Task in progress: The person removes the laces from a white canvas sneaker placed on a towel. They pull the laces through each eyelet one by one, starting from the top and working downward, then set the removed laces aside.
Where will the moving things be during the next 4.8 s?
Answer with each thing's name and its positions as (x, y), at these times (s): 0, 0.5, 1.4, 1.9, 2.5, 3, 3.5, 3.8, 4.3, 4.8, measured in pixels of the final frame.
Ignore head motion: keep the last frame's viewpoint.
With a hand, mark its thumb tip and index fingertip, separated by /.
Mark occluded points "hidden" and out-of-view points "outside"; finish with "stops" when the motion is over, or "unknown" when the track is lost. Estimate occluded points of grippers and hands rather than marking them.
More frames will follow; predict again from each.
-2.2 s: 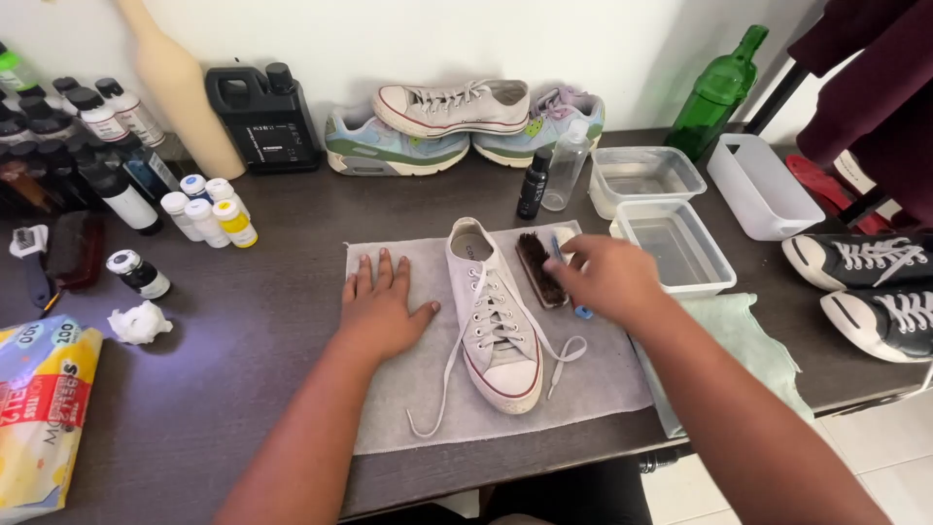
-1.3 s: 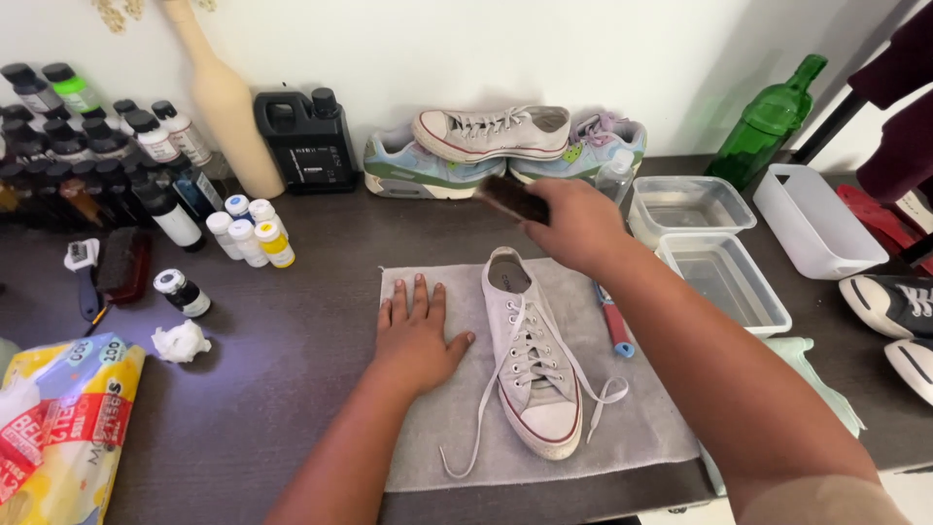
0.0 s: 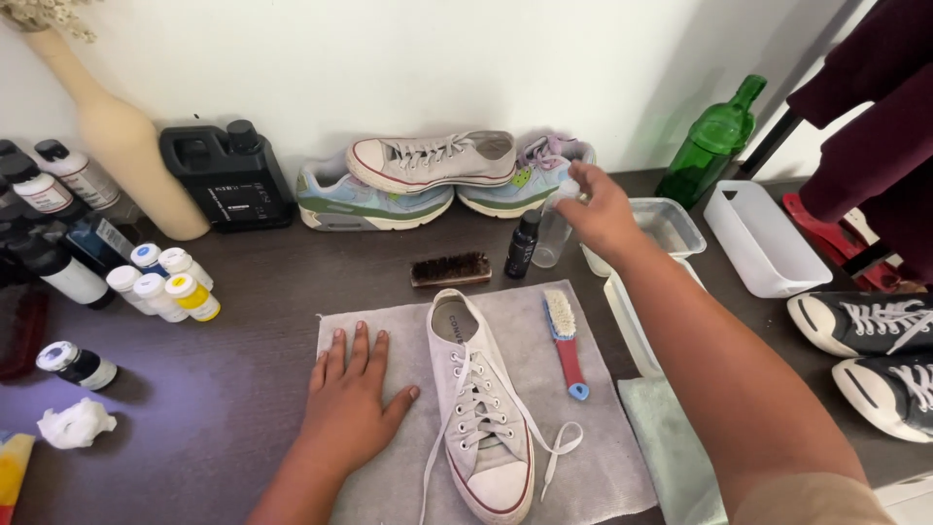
clear plastic flip-cap bottle: (555, 225) (601, 224) (618, 315) (628, 325) (629, 321) (630, 326) (624, 330) (623, 331) (631, 335) (620, 336)
right hand: (557, 201)/(574, 165) (622, 181)/(614, 165) (648, 282)/(615, 255) (664, 295)/(622, 278) (666, 290)/(625, 266) (678, 297)/(634, 269) (656, 293)/(615, 276) (653, 304)/(618, 286) (688, 286)/(620, 297) (663, 272)/(613, 300)

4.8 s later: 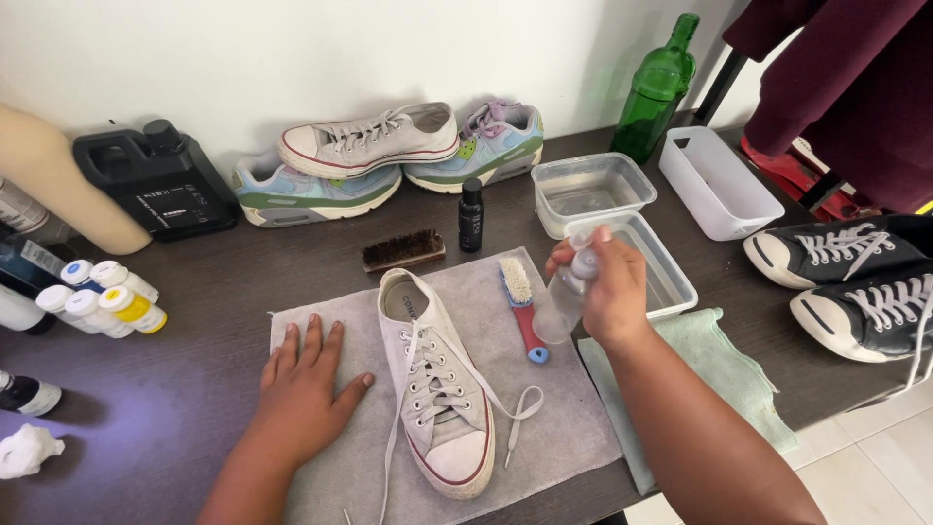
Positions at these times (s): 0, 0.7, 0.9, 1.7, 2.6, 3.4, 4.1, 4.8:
clear plastic flip-cap bottle: (566, 298) (559, 222) (558, 222) (575, 208) (573, 201) (574, 197) (576, 190) (575, 185)
right hand: (600, 227)/(557, 263) (534, 239)/(541, 196) (537, 240)/(534, 207) (550, 259)/(528, 243) (545, 244)/(524, 242) (538, 243)/(523, 248) stops

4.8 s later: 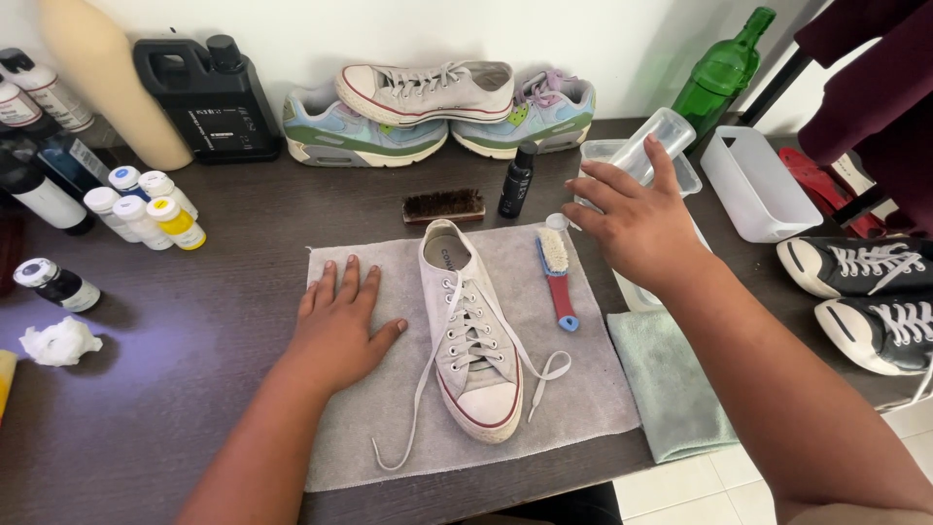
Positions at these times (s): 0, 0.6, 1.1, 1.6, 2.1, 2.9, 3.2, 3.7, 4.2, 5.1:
clear plastic flip-cap bottle: (637, 157) (636, 160) (634, 146) (642, 145) (615, 163) (561, 172) stops
left hand: (401, 322)/(375, 274) (401, 322)/(375, 274) (401, 322)/(375, 274) (402, 321)/(376, 273) (403, 320)/(377, 273) (402, 321)/(376, 274) (401, 322)/(375, 274) (402, 321)/(376, 273) (419, 297)/(424, 277) (458, 285)/(442, 276)
right hand: (588, 210)/(574, 211) (584, 210)/(572, 211) (576, 194)/(569, 195) (590, 181)/(572, 181) (593, 187)/(588, 157) (562, 157)/(581, 136) (561, 162)/(584, 140) (565, 165)/(598, 139) (497, 285)/(491, 273) (468, 282)/(461, 273)

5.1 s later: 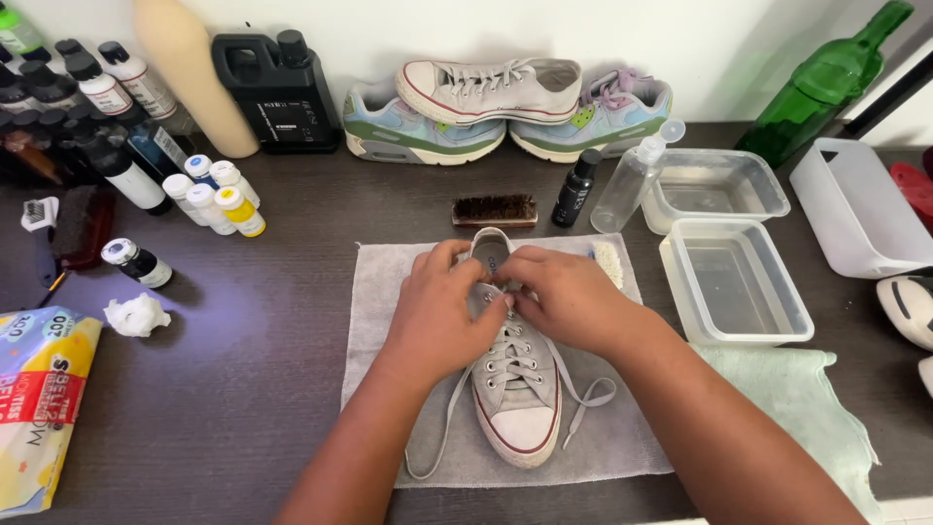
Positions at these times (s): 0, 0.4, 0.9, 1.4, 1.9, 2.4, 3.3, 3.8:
left hand: (502, 301)/(485, 289) (500, 295)/(497, 290) (503, 283)/(504, 281) (506, 290)/(504, 287) (489, 276)/(503, 269) (511, 295)/(508, 286) (479, 313)/(493, 303) (412, 275)/(410, 261)
right hand: (512, 298)/(506, 286) (514, 277)/(513, 273) (517, 279)/(519, 276) (525, 283)/(520, 280) (519, 288)/(515, 274) (531, 280)/(529, 258) (543, 305)/(530, 282) (563, 281)/(583, 285)

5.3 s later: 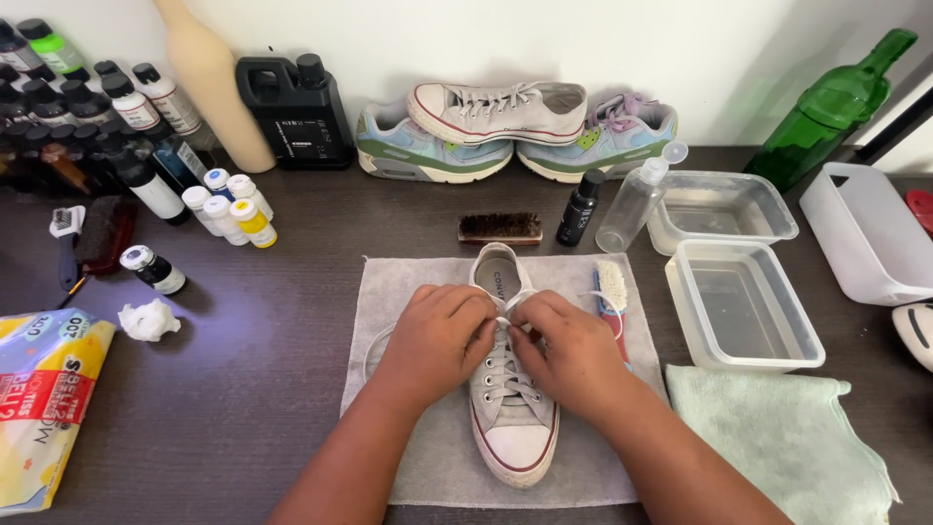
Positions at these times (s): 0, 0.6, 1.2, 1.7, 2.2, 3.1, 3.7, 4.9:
left hand: (495, 319)/(491, 319) (490, 322)/(493, 315) (487, 337)/(494, 314) (477, 331)/(491, 314) (492, 331)/(493, 337) (491, 333)/(491, 341) stops
right hand: (514, 335)/(514, 326) (521, 325)/(512, 316) (530, 327)/(526, 323) (521, 327)/(524, 329) (532, 314)/(532, 329) (535, 337)/(538, 347) stops

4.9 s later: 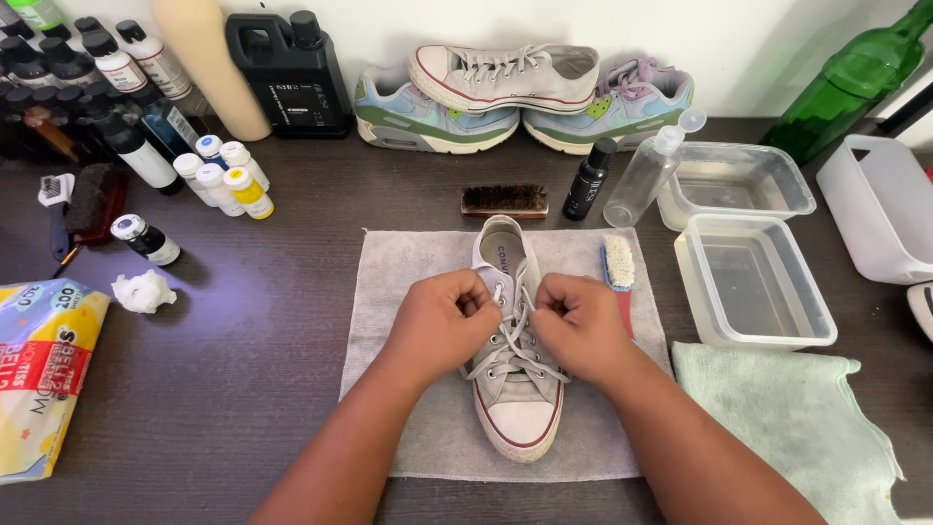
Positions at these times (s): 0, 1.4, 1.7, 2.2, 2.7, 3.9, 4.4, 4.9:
white shoelace: (512, 346) (515, 350) (515, 347) (514, 346) (512, 348) (514, 323) (515, 326) (513, 336)
left hand: (491, 309)/(489, 317) (448, 281)/(447, 299) (478, 306)/(482, 289) (491, 335)/(491, 327) (489, 342)/(463, 345) (388, 237)/(379, 217) (373, 231)/(365, 210) (470, 287)/(462, 279)
right hand: (537, 310)/(542, 321) (578, 275)/(570, 275) (547, 298)/(533, 271) (540, 310)/(544, 309) (542, 343)/(548, 336) (647, 232)/(717, 179) (590, 254)/(587, 254) (534, 296)/(540, 277)

